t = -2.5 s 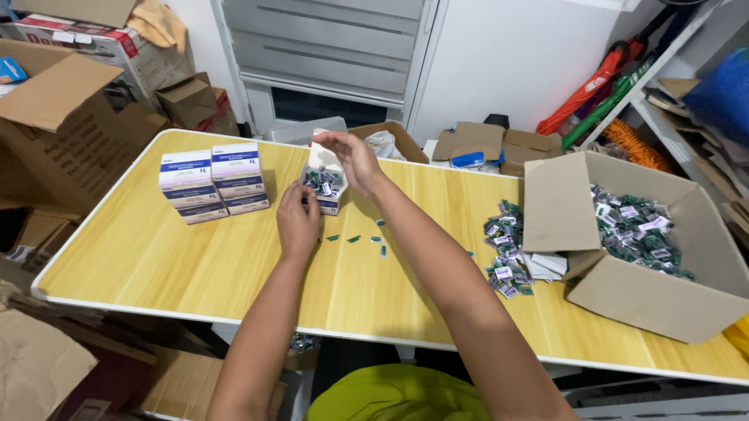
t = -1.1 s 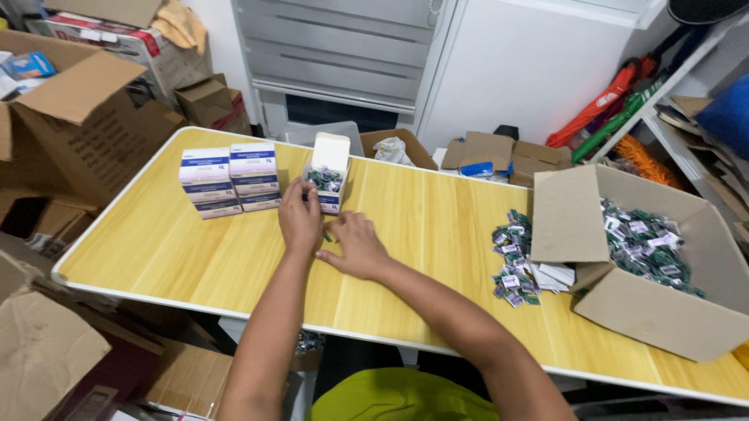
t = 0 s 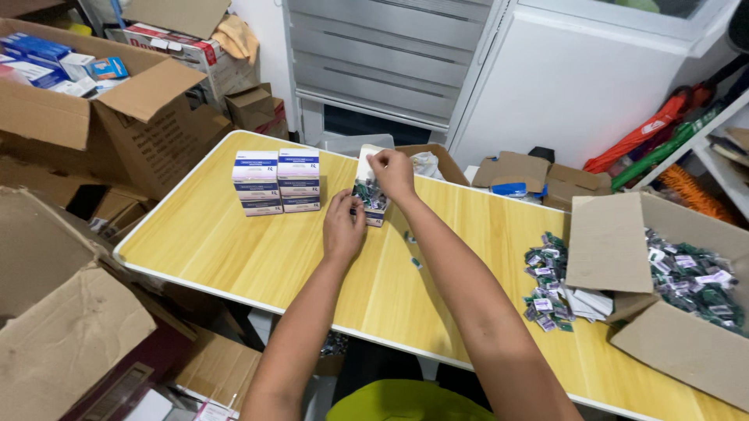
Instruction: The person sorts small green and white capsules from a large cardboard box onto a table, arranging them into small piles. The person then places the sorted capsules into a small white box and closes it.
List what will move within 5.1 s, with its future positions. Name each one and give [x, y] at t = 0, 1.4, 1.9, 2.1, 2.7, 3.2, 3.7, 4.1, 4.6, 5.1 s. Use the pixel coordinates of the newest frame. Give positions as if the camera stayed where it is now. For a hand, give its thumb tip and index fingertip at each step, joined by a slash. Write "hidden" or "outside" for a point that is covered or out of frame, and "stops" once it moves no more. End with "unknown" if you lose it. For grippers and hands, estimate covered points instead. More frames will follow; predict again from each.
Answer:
small white and blue medicine box: [371, 199] [373, 195] [378, 199] [380, 200] [397, 210] [397, 209] [396, 211] [397, 209] [396, 212] [411, 221]
green and white capsule packet: [417, 263] [417, 263] [410, 258] [400, 211] hidden hidden hidden hidden hidden hidden
green and white capsule packet: [410, 237] [380, 184] hidden hidden hidden hidden hidden hidden hidden hidden
left hand: [360, 206]/[358, 203] [361, 201]/[360, 200] [363, 203]/[361, 202] [364, 205]/[364, 204] [385, 220]/[385, 215] [385, 220]/[384, 215] [385, 219]/[383, 217] [385, 219]/[384, 217] [386, 224]/[387, 221] [402, 235]/[402, 229]
right hand: [368, 157]/[373, 162] [379, 183]/[382, 172] [418, 261]/[414, 257] [407, 217]/[406, 210] [407, 212]/[410, 194] [408, 215]/[412, 198] [407, 218]/[410, 199] [408, 217]/[410, 199] [410, 217]/[410, 199] [417, 210]/[411, 197]

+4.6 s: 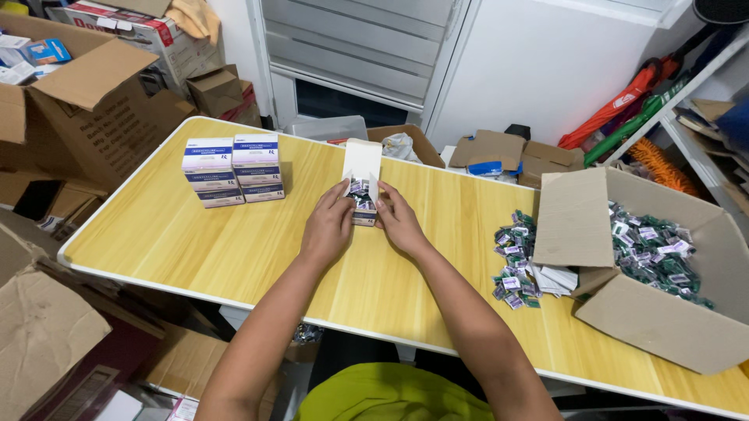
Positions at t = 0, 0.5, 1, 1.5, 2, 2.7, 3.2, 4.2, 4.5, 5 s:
small white and blue medicine box: [362, 198] [381, 205] [383, 210] [384, 214] [380, 213] [378, 217] [379, 218] [367, 221] [318, 205] [291, 173]
left hand: [351, 211]/[352, 207] [368, 220]/[368, 214] [371, 220]/[371, 215] [370, 222]/[370, 217] [368, 222]/[368, 217] [362, 225]/[365, 219] [361, 224]/[364, 219] [344, 194]/[339, 186] [268, 184]/[257, 176] [303, 186]/[288, 171]
right hand: [377, 201]/[377, 183] [383, 194]/[377, 181] [383, 196]/[382, 190] [388, 194]/[386, 193] [390, 191]/[425, 163] [387, 224]/[383, 213] [384, 225]/[375, 216] [382, 236]/[384, 208] [345, 209]/[344, 191] [351, 214]/[343, 166]

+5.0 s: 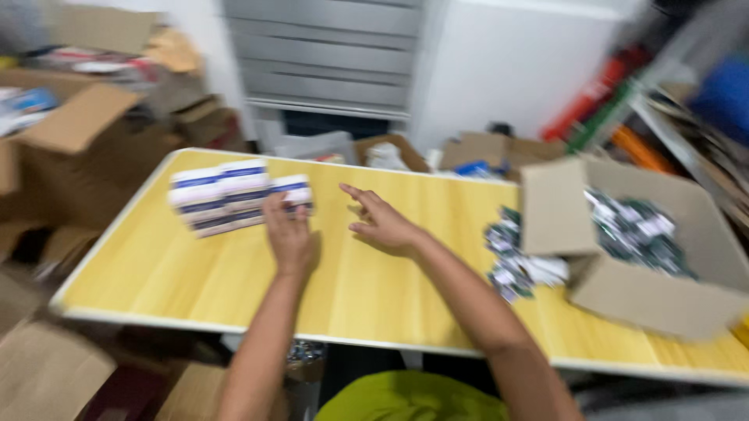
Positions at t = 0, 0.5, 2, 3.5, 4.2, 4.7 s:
small white and blue medicine box: [291, 195] [308, 193] stops
large cardboard box of capsules: [626, 243] [626, 243] [626, 243] [693, 248] [689, 250] [681, 253]
folded white paper leaflet: hidden hidden hidden [573, 220] [530, 215] [450, 219]
handful of green and white capsule packets: hidden [617, 229] [486, 233] [490, 236] [498, 244] hidden
left hand: [304, 205]/[288, 191] [472, 266]/[470, 246] [456, 202]/[474, 204] [546, 249]/[541, 231] [514, 208]/[516, 206] [435, 216]/[438, 214]
right hand: [351, 230]/[341, 184] [599, 237]/[601, 215] [487, 250]/[481, 241] [673, 220]/[706, 184] [618, 236]/[637, 221] [448, 225]/[458, 225]

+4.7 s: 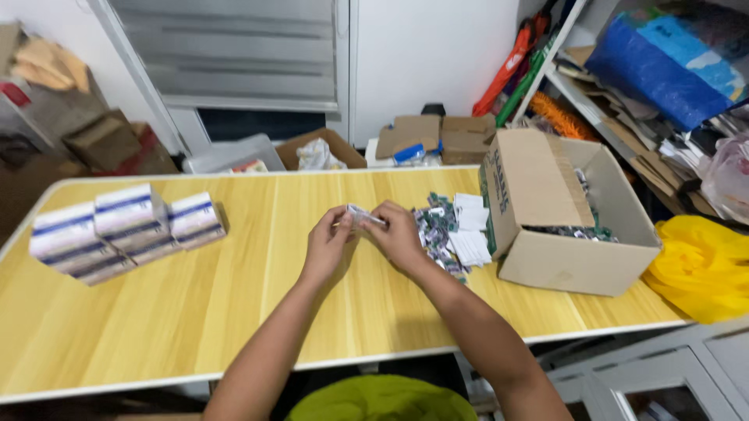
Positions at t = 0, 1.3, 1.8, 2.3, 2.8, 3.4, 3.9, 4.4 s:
folded white paper leaflet: [365, 218] [373, 242] [372, 242] [368, 236] [371, 236] [374, 235] [371, 232] [369, 239]
left hand: [348, 217]/[353, 214] [372, 230]/[374, 237] [365, 226]/[367, 228] [359, 222]/[364, 214] [356, 225]/[363, 215] [358, 221]/[361, 217] [359, 221]/[359, 216] [363, 221]/[365, 222]
right hand: [362, 224]/[372, 223] [381, 218]/[382, 217] [388, 210]/[383, 208] [372, 227]/[371, 216] [384, 227]/[377, 224] [385, 224]/[375, 222] [377, 221]/[376, 217] [372, 224]/[376, 227]

